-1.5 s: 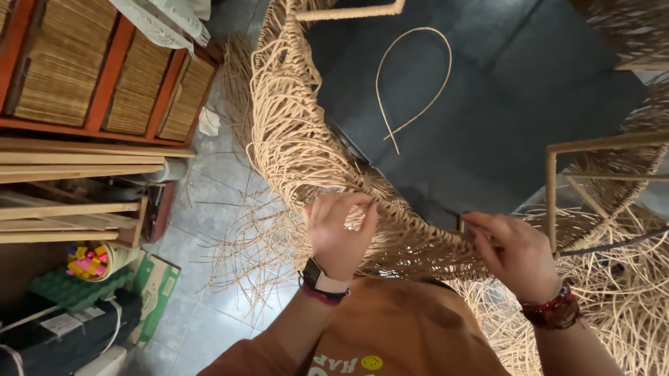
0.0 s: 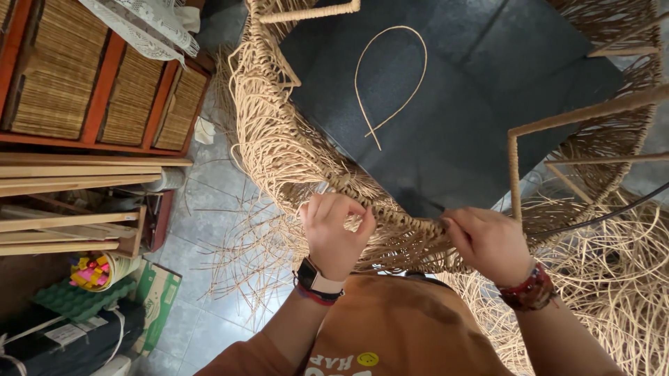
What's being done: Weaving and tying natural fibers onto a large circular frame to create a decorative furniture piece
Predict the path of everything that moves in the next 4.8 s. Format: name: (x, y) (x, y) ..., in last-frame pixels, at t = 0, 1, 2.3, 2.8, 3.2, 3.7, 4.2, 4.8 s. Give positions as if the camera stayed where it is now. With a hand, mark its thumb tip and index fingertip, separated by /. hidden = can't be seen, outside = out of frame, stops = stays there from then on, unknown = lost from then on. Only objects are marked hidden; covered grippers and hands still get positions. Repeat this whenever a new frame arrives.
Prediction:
large circular frame with woven fibers: (303, 157) (306, 162) (312, 171) (313, 175) (315, 176) (317, 177) (316, 180) (321, 190)
left hand: (365, 209)/(360, 219) (390, 222)/(384, 233) (411, 231)/(405, 243) (428, 234)/(423, 247) (439, 237)/(436, 250) (453, 238)/(448, 252) (454, 237)/(449, 252) (530, 285)/(515, 287)
right hand: (450, 222)/(450, 223) (464, 234)/(464, 229) (483, 243)/(483, 235) (483, 241)/(483, 234) (485, 242)/(485, 235) (486, 241)/(485, 234) (485, 240)/(484, 232) (506, 291)/(520, 267)

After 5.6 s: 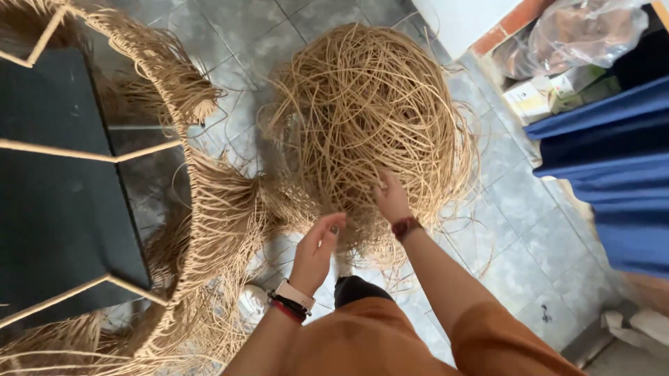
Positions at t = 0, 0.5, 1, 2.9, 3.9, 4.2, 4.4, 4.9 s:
long tan fiber strand: (380, 184) (421, 218) (466, 327) (470, 336) outside (464, 352) outside (440, 339)
left hand: (332, 232)/(344, 218) (404, 215)/(432, 229) (471, 348)/(467, 356) (458, 310)/(450, 320) (455, 318)/(469, 333) outside (434, 305)/(447, 312) (418, 323)/(433, 327)
right hand: (371, 190)/(375, 171) (422, 216)/(437, 233) (476, 314)/(460, 297) (482, 347)/(454, 340) outside (467, 323)/(463, 328) outside (449, 340)/(439, 346)

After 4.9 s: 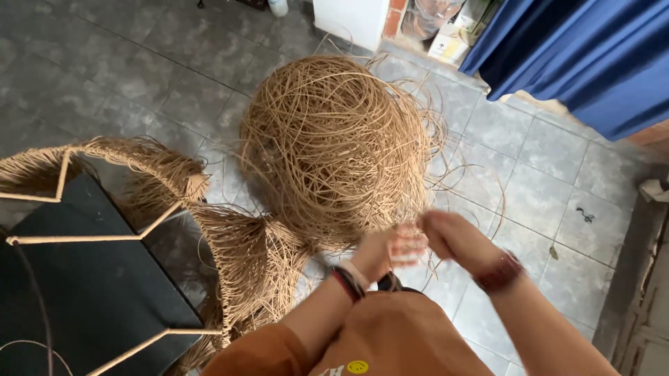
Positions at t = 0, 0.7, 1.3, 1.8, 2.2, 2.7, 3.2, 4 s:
long tan fiber strand: (420, 230) (401, 249) (383, 195) (308, 206) (288, 231) (309, 294) (252, 373) outside
left hand: (399, 228)/(416, 228) (368, 184)/(379, 180) (348, 192)/(362, 181) (275, 203)/(285, 175) (202, 244)/(228, 237) (320, 309)/(267, 294) outside outside
right hand: (424, 225)/(420, 234) (429, 263)/(431, 280) (393, 201)/(398, 223) (348, 217)/(337, 224) (334, 220)/(338, 234) (323, 275)/(322, 266) (262, 323)/(279, 313) outside/(165, 365)

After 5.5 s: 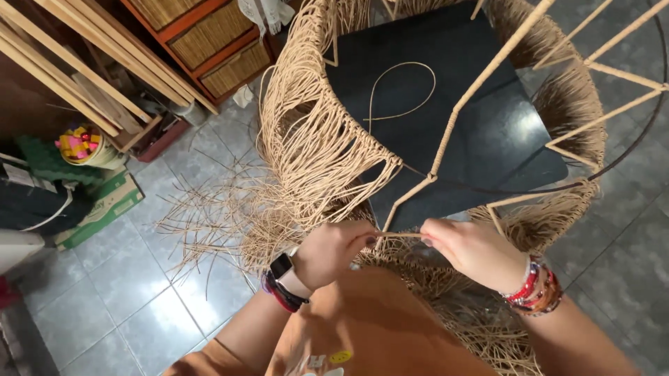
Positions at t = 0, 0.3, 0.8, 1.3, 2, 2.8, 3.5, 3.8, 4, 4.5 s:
long tan fiber strand: (400, 235) (398, 223) (417, 197) (404, 175) (404, 173) (414, 194) (404, 195) (401, 200) stops
left hand: (371, 237)/(375, 238) (364, 227)/(366, 235) (391, 226)/(402, 217) (412, 205)/(402, 180) (411, 192)/(404, 192) (415, 183)/(414, 176) (386, 215)/(386, 234) (405, 229)/(409, 224) (403, 258)/(399, 269) (384, 273)/(389, 269)
right hand: (437, 238)/(415, 225) (430, 227)/(424, 225) (447, 190)/(433, 192) (417, 161)/(417, 161) (414, 165)/(419, 161) (424, 199)/(427, 190) (410, 208)/(408, 206) (407, 207)/(406, 207) (405, 201)/(403, 201) (398, 199)/(395, 201)

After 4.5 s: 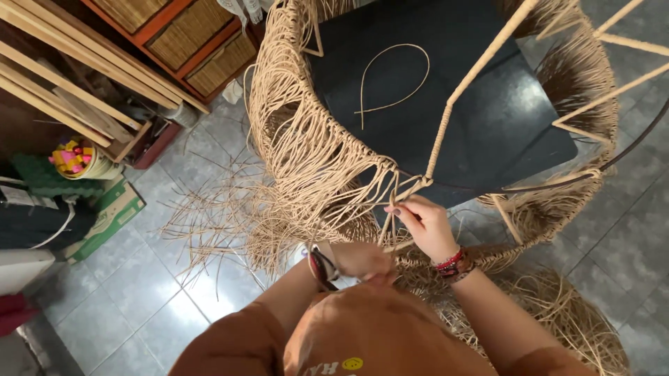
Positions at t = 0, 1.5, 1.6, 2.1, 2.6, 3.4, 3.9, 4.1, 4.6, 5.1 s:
long tan fiber strand: (393, 207) (392, 191) (391, 189) (389, 192) (388, 190) (384, 190) (386, 147) (391, 145) (384, 195) (365, 195)
left hand: (385, 280)/(390, 275) (369, 271)/(361, 273) (367, 253)/(361, 248) (368, 265)/(364, 261) (377, 226)/(382, 235) (363, 166)/(372, 187) (376, 94)/(377, 121) (378, 85)/(374, 111) (378, 210)/(380, 231) (343, 229)/(355, 232)
right hand: (393, 208)/(389, 209) (390, 205)/(384, 206) (391, 205)/(385, 206) (387, 203)/(382, 205) (388, 201)/(384, 201) (393, 204)/(382, 206) (408, 215)/(397, 213) (404, 218)/(395, 219) (378, 236)/(377, 250) (394, 175)/(398, 169)

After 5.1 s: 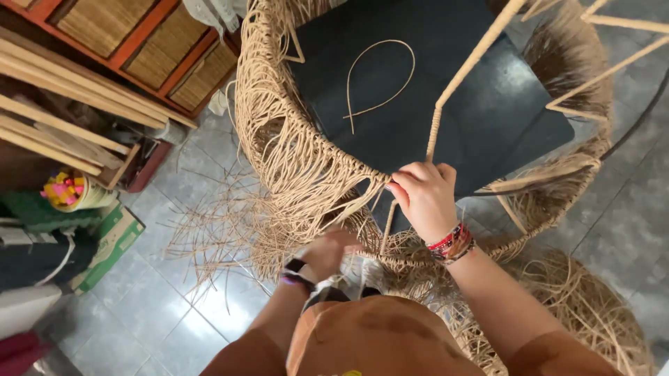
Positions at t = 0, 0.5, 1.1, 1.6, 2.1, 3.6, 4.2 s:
large circular frame with woven fibers: (334, 165) (455, 265) stops
left hand: (343, 242)/(356, 243) (382, 285)/(384, 278) outside outside outside outside outside
right hand: (388, 186)/(392, 179) (431, 326)/(440, 303) outside outside outside outside outside

